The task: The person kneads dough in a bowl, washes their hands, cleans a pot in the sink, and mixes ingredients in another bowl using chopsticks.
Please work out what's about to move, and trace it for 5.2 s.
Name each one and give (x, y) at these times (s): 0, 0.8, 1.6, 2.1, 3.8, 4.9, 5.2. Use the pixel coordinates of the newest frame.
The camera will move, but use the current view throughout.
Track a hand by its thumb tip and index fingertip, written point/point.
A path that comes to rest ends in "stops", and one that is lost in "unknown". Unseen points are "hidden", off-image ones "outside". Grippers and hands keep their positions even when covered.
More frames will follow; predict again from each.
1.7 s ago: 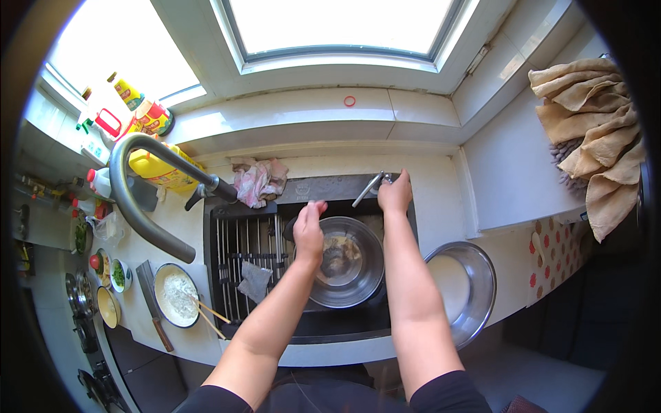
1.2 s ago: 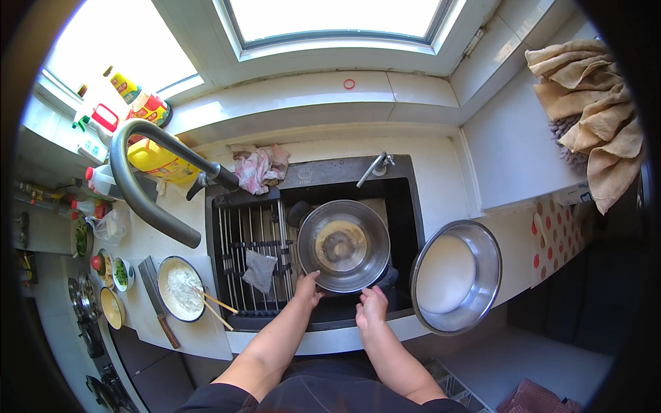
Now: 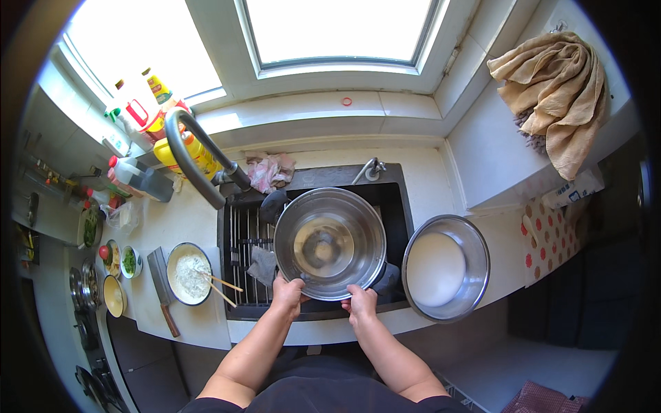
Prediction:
stainless steel pot with black handles: (330, 244) (332, 306) (314, 335) (318, 328) (82, 355) (73, 327) (74, 327)
left hand: (304, 282)/(298, 265) (290, 335)/(296, 327) (299, 371)/(300, 361) (281, 351)/(259, 339) (87, 387)/(87, 383) (74, 358)/(74, 356) (75, 358)/(75, 356)
right hand: (350, 285)/(349, 287) (380, 352)/(397, 334) (367, 355)/(374, 336) (369, 353)/(378, 335) (68, 324)/(72, 326) (61, 301)/(64, 302) (61, 300)/(64, 302)

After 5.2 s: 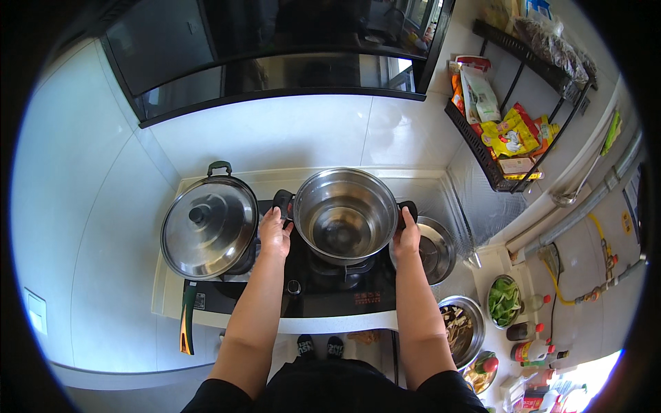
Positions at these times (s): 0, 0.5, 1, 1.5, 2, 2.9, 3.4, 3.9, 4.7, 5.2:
left hand: (276, 206)/(279, 204) (275, 219)/(250, 206) unknown
right hand: (407, 208)/(399, 210) (338, 252)/(350, 239) (187, 181)/(193, 141) (195, 64)/(207, 8) (204, 209)/(217, 157) (289, 286)/(305, 281) (302, 288)/(304, 284) stops

